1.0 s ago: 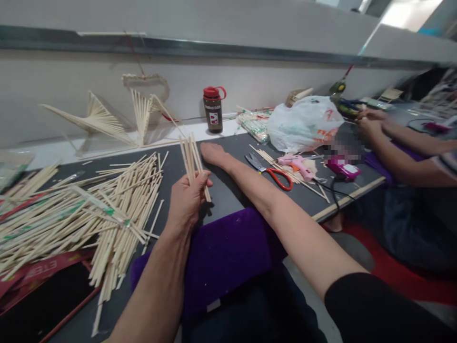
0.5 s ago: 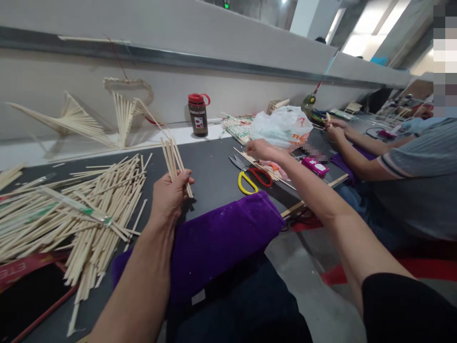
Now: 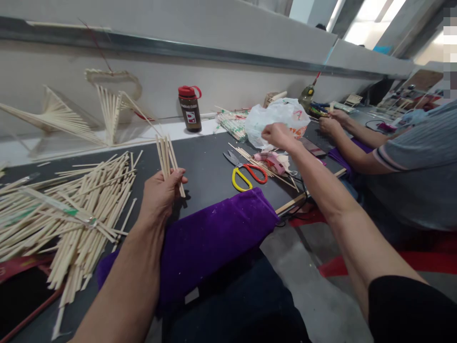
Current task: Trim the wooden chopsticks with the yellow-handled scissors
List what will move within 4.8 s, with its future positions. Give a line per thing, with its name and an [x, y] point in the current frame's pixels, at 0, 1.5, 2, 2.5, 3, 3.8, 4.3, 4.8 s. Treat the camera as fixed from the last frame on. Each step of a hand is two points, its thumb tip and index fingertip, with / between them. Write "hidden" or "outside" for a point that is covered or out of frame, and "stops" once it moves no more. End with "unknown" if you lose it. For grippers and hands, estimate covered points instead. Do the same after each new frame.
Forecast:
bundle of short wooden chopsticks: [170, 164] [174, 172] [124, 175] [118, 173] [180, 163] [185, 164] [188, 165] [190, 172]
left hand: [186, 171]/[182, 175] [185, 178]/[184, 180] [144, 178]/[142, 178] [141, 179]/[140, 177] [193, 175]/[191, 177] unknown

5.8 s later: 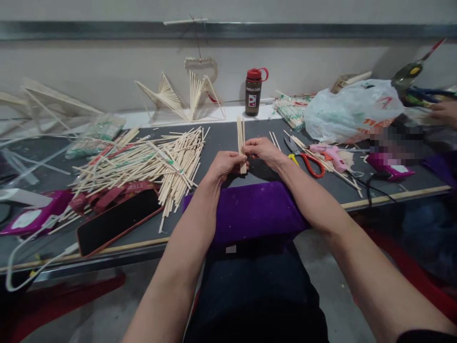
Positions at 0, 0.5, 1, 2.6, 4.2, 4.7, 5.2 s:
bundle of short wooden chopsticks: [242, 145] [252, 145] [258, 159] [258, 155] [236, 156] [237, 155] [246, 153]
left hand: [248, 158]/[248, 161] [247, 158]/[248, 161] [243, 158]/[246, 160] [258, 162]/[257, 158] [234, 159]/[233, 160] [232, 159]/[232, 160] [243, 152]/[243, 157]
right hand: [243, 150]/[245, 152] [248, 149]/[250, 153] [253, 159]/[255, 159] [254, 154]/[252, 155] unknown

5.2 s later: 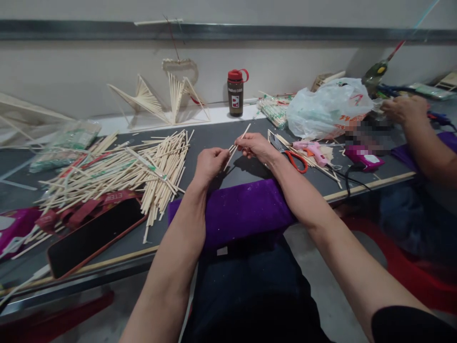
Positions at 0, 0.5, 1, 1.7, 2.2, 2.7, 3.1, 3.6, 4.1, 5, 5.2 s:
bundle of short wooden chopsticks: [231, 154] [224, 159] [225, 160] [237, 153] [236, 152] [235, 155] [234, 154] [219, 147] [219, 148] [230, 160] [224, 156]
short wooden chopstick: [238, 147] [241, 153] [240, 153] hidden hidden hidden hidden hidden hidden hidden [236, 160]
left hand: [227, 154]/[228, 159] [219, 166]/[221, 166] [222, 167]/[221, 168] [235, 163]/[234, 164] [237, 162]/[237, 162] [241, 159]/[239, 164] [239, 158]/[237, 162] [226, 147]/[224, 151] [226, 150]/[225, 153] [234, 157]/[232, 160] [229, 159]/[227, 163]
right hand: [236, 141]/[237, 144] [238, 148]/[242, 152] [237, 148]/[241, 152] [238, 140]/[239, 143] [234, 142]/[234, 144] [231, 146]/[234, 150] [229, 147]/[232, 150] [225, 159]/[233, 162] [246, 134]/[245, 134] [234, 144]/[237, 148] [234, 151]/[237, 152]

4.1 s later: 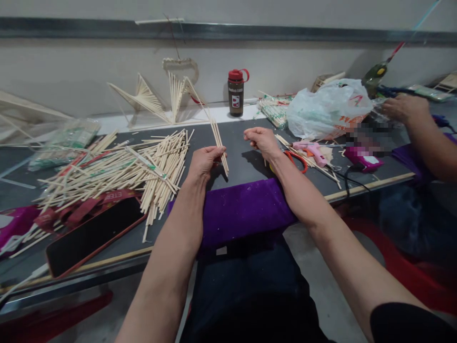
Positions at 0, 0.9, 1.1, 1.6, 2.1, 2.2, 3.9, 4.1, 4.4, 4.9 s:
bundle of short wooden chopsticks: [219, 148] [230, 160] [224, 156] [222, 155] [226, 156] [227, 158] hidden hidden hidden hidden
short wooden chopstick: hidden hidden [235, 160] [238, 157] [255, 162] stops
short wooden chopstick: hidden hidden hidden hidden hidden hidden [213, 139] [216, 138] [208, 146] [218, 145]
short wooden chopstick: hidden hidden hidden hidden hidden hidden [205, 128] [192, 135] [204, 123] [235, 135]
left hand: [226, 149]/[225, 152] [234, 157]/[232, 160] [228, 159]/[227, 162] [223, 158]/[223, 160] [226, 160]/[225, 161] [224, 160]/[223, 160] [209, 146]/[205, 147] [209, 150]/[210, 153] [212, 148]/[209, 148] [213, 146]/[215, 148]
right hand: [246, 134]/[245, 134] [233, 144]/[236, 147] [233, 150]/[237, 152] [238, 149]/[240, 150] [240, 153]/[234, 149] [238, 157]/[238, 159] [213, 136]/[213, 140] [207, 144]/[205, 148] [220, 134]/[219, 137] [244, 143]/[243, 145]

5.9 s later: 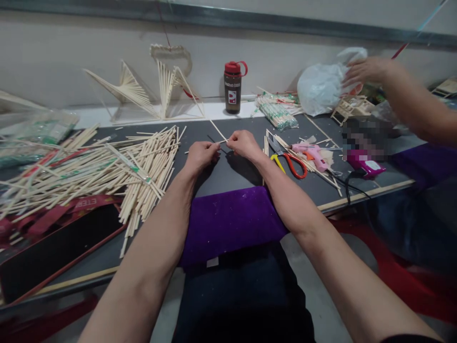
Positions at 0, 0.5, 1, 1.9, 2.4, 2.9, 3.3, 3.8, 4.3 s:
short wooden chopstick: [221, 134] [215, 136] [212, 136] [228, 137] [236, 152] stops
left hand: [219, 145]/[220, 152] [220, 146]/[220, 154] [219, 145]/[220, 153] [203, 139]/[206, 140] [202, 150]/[203, 147] [205, 150]/[206, 149] [206, 149]/[206, 148] stops
right hand: [230, 144]/[229, 147] [225, 147]/[226, 151] [222, 147]/[223, 150] [229, 147]/[229, 148] [238, 162]/[233, 152] [240, 165]/[234, 157] [241, 163]/[237, 159] stops

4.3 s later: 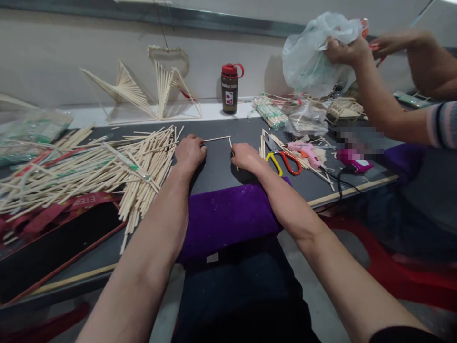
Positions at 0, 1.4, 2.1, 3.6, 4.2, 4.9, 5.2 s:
metal tin of glue: [307, 122] [306, 124] [269, 117] [230, 139] [235, 148] [236, 149] [235, 152]
clear plastic wrap: [307, 114] [307, 115] [271, 101] [218, 134] [227, 150] [229, 152] [228, 154]
long wooden glue stirring stick: hidden [300, 108] [266, 96] [228, 103] [232, 108] [266, 115] [260, 119]
left hand: [205, 147]/[205, 144] [210, 148]/[210, 146] [225, 135]/[222, 129] [213, 128]/[216, 138] [225, 152]/[225, 145] [222, 152]/[224, 145] [223, 151]/[228, 146]
right hand: [237, 159]/[233, 157] [310, 135]/[307, 133] [271, 128]/[270, 128] [221, 148]/[218, 151] [242, 119]/[239, 126] [260, 107]/[255, 118] [248, 117]/[245, 126]

